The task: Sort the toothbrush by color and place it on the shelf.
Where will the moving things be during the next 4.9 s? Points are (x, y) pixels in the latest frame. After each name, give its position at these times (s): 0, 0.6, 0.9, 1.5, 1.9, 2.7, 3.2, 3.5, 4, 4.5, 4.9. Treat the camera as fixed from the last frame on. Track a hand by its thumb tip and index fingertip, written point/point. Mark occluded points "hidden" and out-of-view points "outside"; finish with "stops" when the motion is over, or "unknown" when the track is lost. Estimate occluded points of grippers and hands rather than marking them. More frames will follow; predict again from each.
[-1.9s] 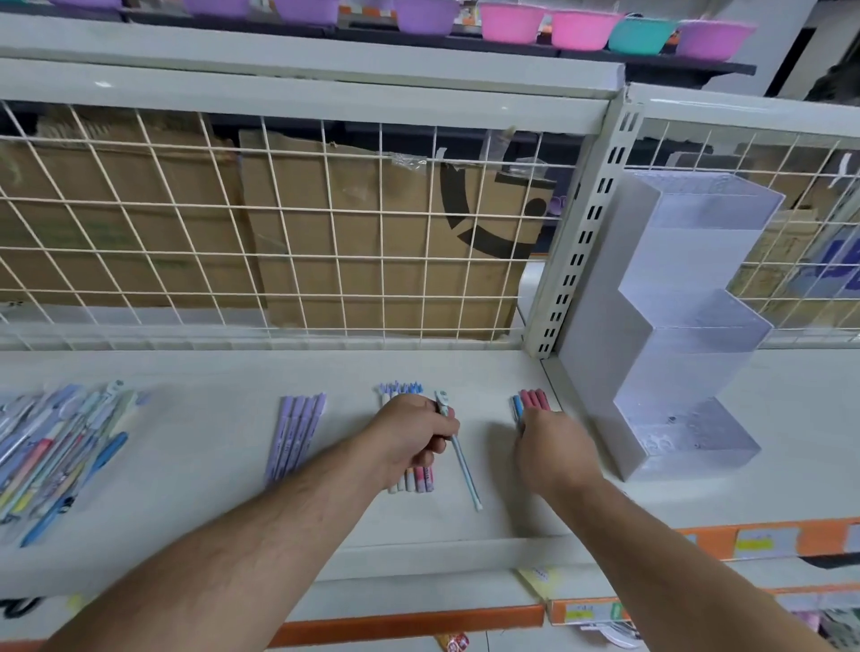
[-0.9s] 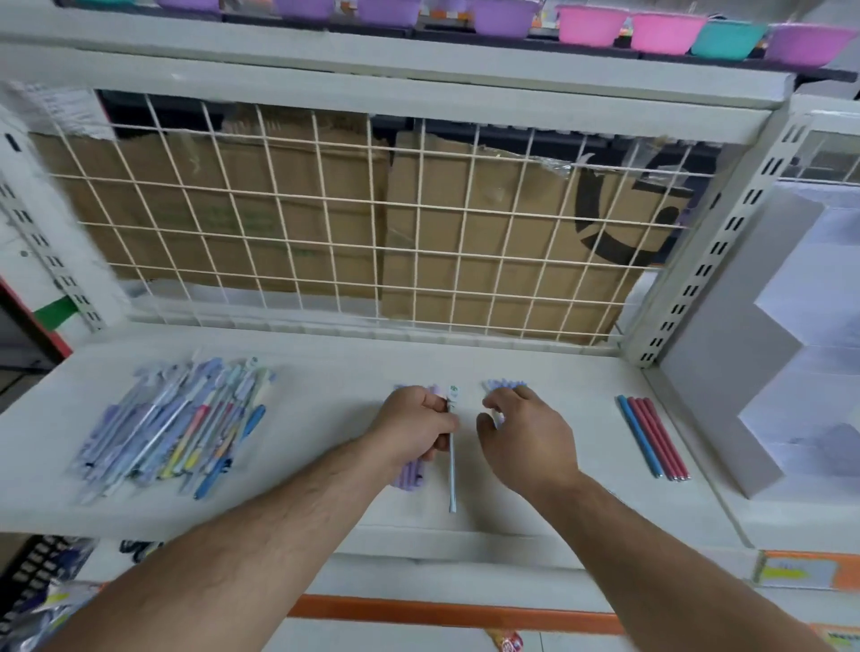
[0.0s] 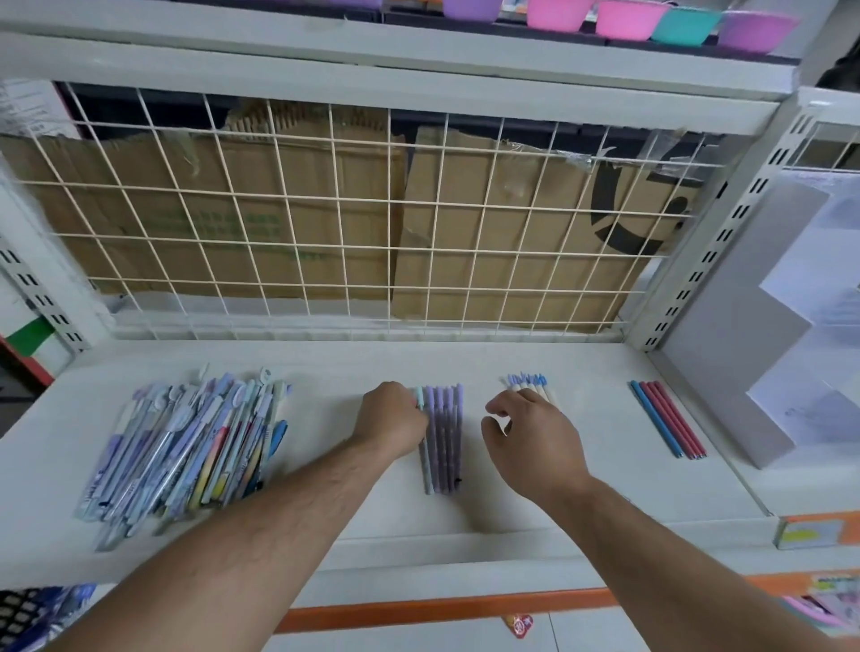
pale mint pen: (423, 442) (428, 422) stops
solid blue pen: (271, 450) (271, 450) hidden hidden hidden (379, 424) (508, 434) (587, 446) (635, 410) (650, 394) (653, 412)
white and orange pen with purple cap: hidden hidden hidden hidden hidden (361, 395) (491, 401) (555, 400) (594, 402) (605, 399) (593, 404)
grey-green pen: hidden hidden hidden hidden (319, 411) (373, 375) (488, 388) (517, 393) (563, 402) (606, 410) (591, 397)
left hand: (408, 422)/(412, 427) (365, 424)/(349, 414) (273, 441)/(262, 429) (272, 458)/(274, 455) (278, 465)/(287, 455) (387, 413)/(386, 413) (508, 407)/(511, 417) (572, 414)/(575, 427) (596, 404)/(601, 417) (611, 406)/(610, 410) (606, 404)/(601, 412)
right hand: (494, 413)/(487, 406) (446, 419)/(449, 422) (411, 428)/(407, 412) (393, 437)/(391, 424) (381, 433)/(378, 418) (391, 442)/(397, 435) (517, 444)/(520, 439) (582, 455)/(583, 442) (646, 430)/(640, 421) (674, 415)/(655, 400) (615, 396)/(613, 410)

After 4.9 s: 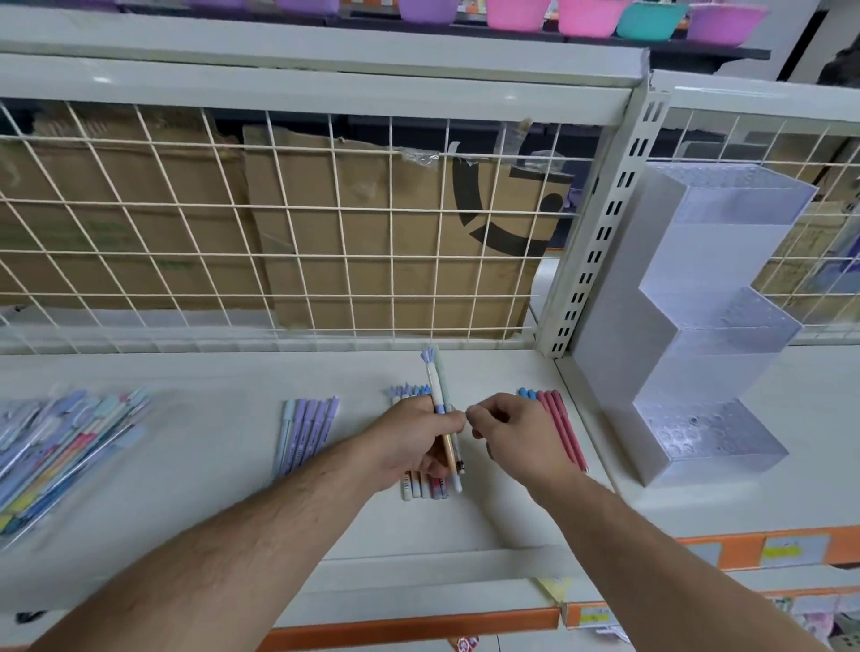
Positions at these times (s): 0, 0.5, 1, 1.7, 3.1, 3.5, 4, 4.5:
white and orange pen with purple cap: (442, 419) (360, 445) (344, 453) (382, 410) hidden (384, 446) stops
grey-green pen: (449, 411) (359, 465) (309, 432) (304, 426) (245, 434) stops
left hand: (463, 418)/(459, 427) (366, 456)/(376, 458) (334, 454)/(330, 465) (318, 439)/(302, 450) (243, 451)/(243, 440) (122, 463)/(109, 434) (83, 468)/(99, 462) (109, 473)/(130, 465)
right hand: (474, 409)/(471, 424) (355, 429)/(378, 442) (347, 434)/(345, 445) (402, 426)/(394, 419) (307, 427)/(314, 433) (240, 437)/(256, 412) (182, 435)/(200, 408) (212, 449)/(230, 432)

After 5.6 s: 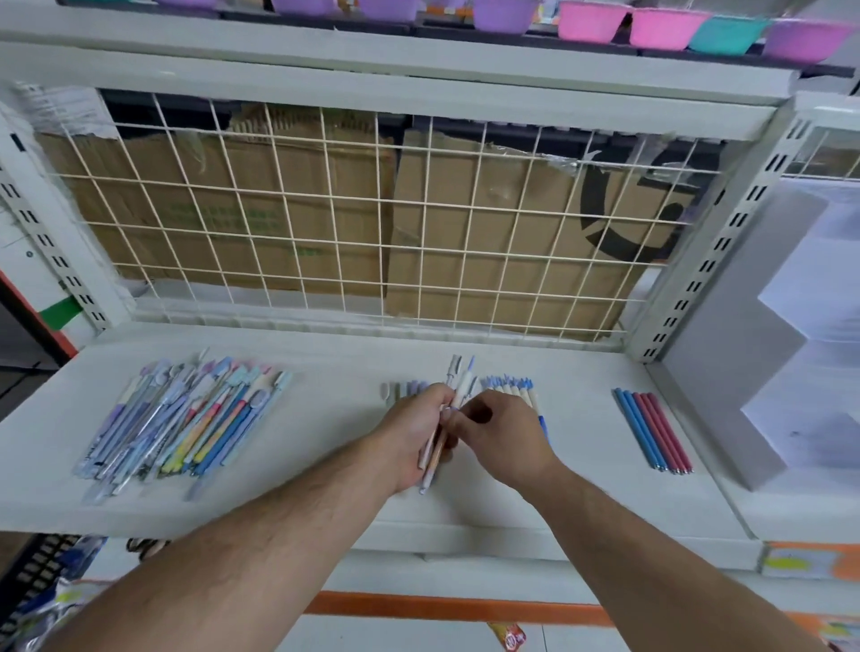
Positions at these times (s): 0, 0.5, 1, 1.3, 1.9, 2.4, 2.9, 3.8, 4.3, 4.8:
white and orange pen with purple cap: (447, 421) (500, 424) (494, 404) (491, 409) (464, 426) stops
pale blue pen: (445, 426) (461, 433) (456, 429) (452, 420) (431, 428) (387, 413) (385, 410) hidden hidden hidden
clear lavender pen: (441, 410) (452, 413) (440, 418) (436, 414) (405, 418) (323, 421) (345, 435) (384, 431) hidden hidden
left hand: (453, 406)/(453, 418) (471, 410)/(476, 415) (456, 414)/(468, 409) (453, 403)/(467, 405) (432, 410)/(439, 412) (347, 406)/(338, 415) (355, 423)/(351, 420) (399, 413)/(384, 397) (306, 417)/(285, 395) (247, 424)/(244, 413)
right hand: (443, 409)/(462, 427) (503, 420)/(501, 433) (502, 421)/(501, 411) (496, 407)/(497, 409) (424, 427)/(434, 432) (389, 432)/(407, 421) (401, 416)/(405, 413) (463, 412)/(461, 415) (388, 408)/(394, 392) (345, 405)/(353, 383)

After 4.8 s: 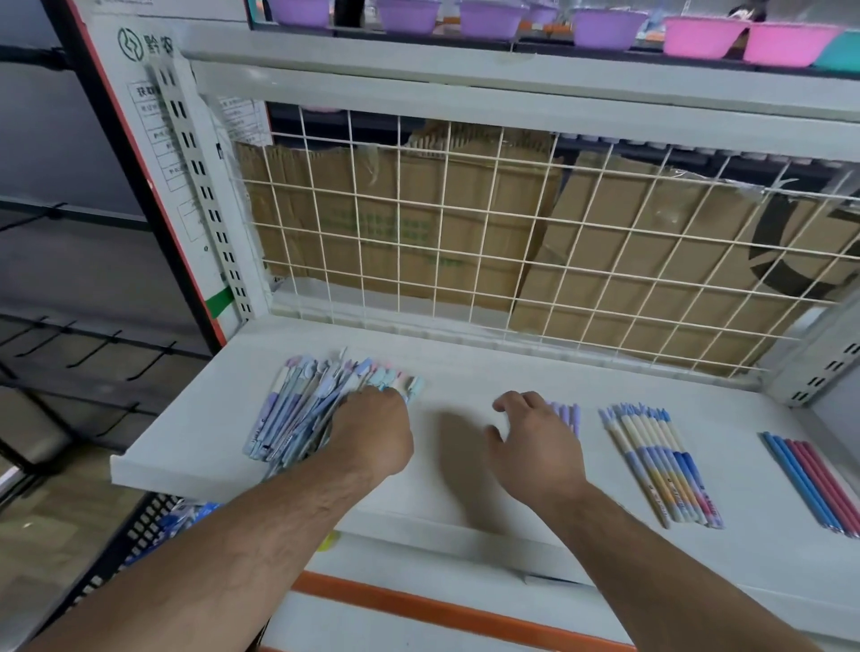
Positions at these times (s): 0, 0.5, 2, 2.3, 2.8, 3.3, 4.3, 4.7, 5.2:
solid blue pen: hidden hidden (516, 417) (577, 441) (692, 452) (769, 455) (779, 478) stops
pale mint pen: hidden (431, 393) (519, 383) (565, 382) (642, 413) (699, 430) (631, 445) (557, 439) (536, 437)
pink and yellow pen: hidden hidden (518, 409) (581, 422) (675, 454) (745, 467) (651, 492) (516, 474) (468, 454)
periwinkle blue pen: hidden hidden (506, 434) (556, 444) (631, 459) (683, 471) (606, 494) (490, 478) (457, 465)
left hand: (391, 425)/(386, 414) (395, 425)/(398, 422) (528, 408)/(534, 411) (588, 411)/(598, 422) (671, 431)/(676, 437) (727, 443)/(733, 453) (634, 470)/(661, 486) (523, 453)/(534, 465) (482, 440)/(489, 443)
right hand: (495, 419)/(498, 397) (494, 417)/(496, 399) (526, 428)/(538, 423) (573, 444)/(586, 435) (689, 459)/(696, 450) (796, 485)/(767, 477) (642, 447)/(637, 462) (563, 438)/(567, 452) (546, 434)/(555, 448)

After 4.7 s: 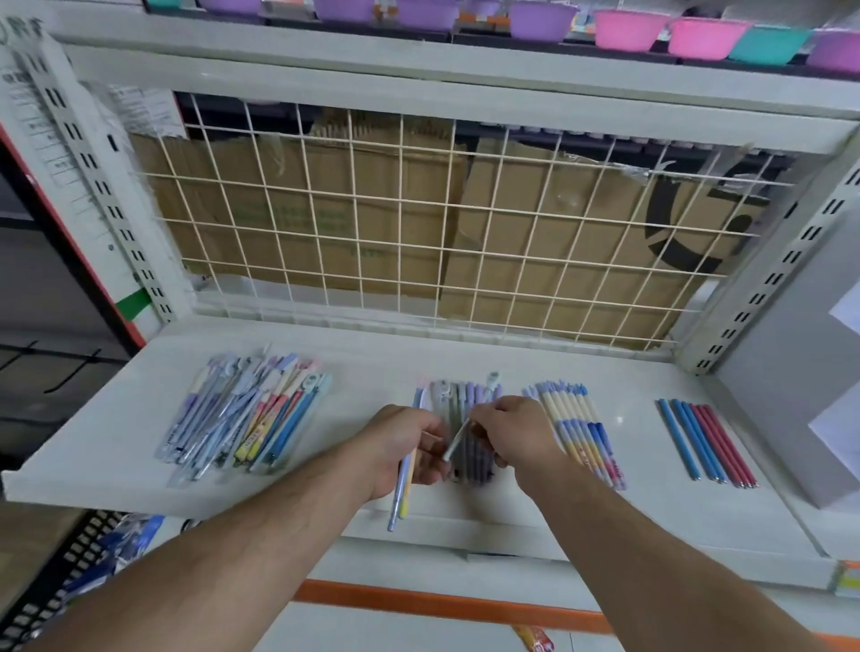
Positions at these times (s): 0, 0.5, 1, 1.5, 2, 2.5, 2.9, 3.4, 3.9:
pale mint pen: (470, 418) (455, 418) (459, 403) stops
pink and yellow pen: (414, 453) (379, 440) (421, 420) (494, 422) (538, 414) (556, 410) (552, 423) stops
periwinkle blue pen: (404, 460) (374, 451) (416, 434) (485, 443) (483, 429) (481, 428) (485, 422) (472, 416) (435, 406)
left hand: (436, 433)/(446, 444) (398, 424)/(406, 427) (438, 405)/(454, 409) (511, 405)/(525, 408) (500, 397)/(511, 399) (500, 397)/(509, 400) (501, 394)/(512, 397) (474, 396)/(469, 397) (393, 415)/(392, 406)
right hand: (477, 417)/(479, 429) (465, 414)/(471, 426) (441, 403)/(449, 411) (495, 428)/(499, 421) (560, 438)/(541, 424) (573, 430)/(563, 414) (548, 413)/(546, 411) (480, 417)/(485, 420) (437, 428)/(435, 437)

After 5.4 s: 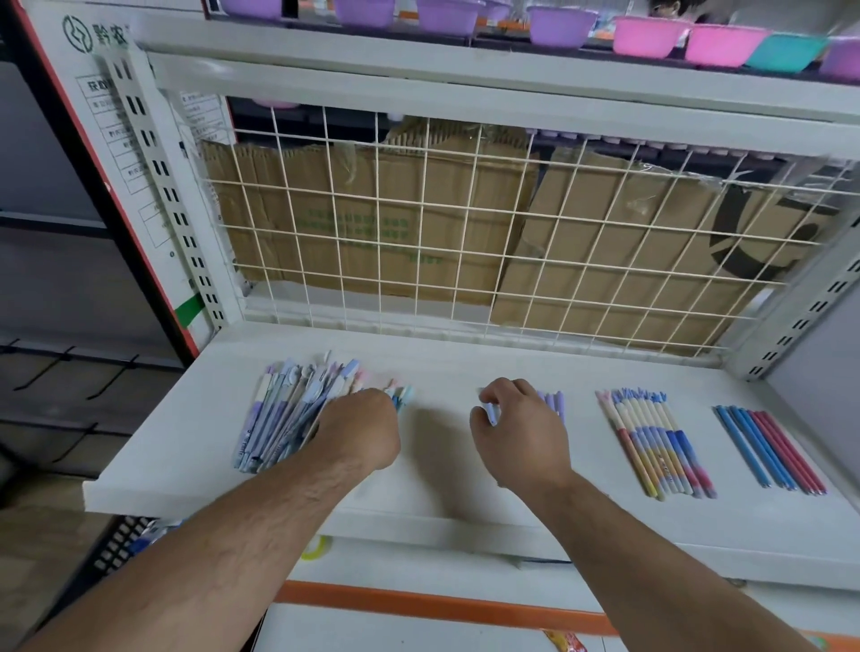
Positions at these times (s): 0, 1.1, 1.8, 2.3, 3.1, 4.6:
solid blue pen: hidden (443, 401) (594, 411) (736, 428) (744, 428) (744, 428)
pale mint pen: (406, 398) (447, 388) (599, 391) (658, 409) (688, 408) (511, 429)
pair of pens, pale blue and pink: (392, 393) (432, 419) (581, 425) (650, 434) (676, 442) (467, 427)
left hand: (368, 430)/(373, 425) (452, 399)/(458, 405) (598, 407)/(610, 423) (662, 420)/(672, 418) (690, 417)/(708, 427) (492, 411)/(502, 416)
right hand: (487, 404)/(483, 396) (478, 422)/(479, 427) (591, 428)/(600, 414) (743, 447)/(740, 445) (719, 420)/(714, 428) (512, 408)/(517, 423)

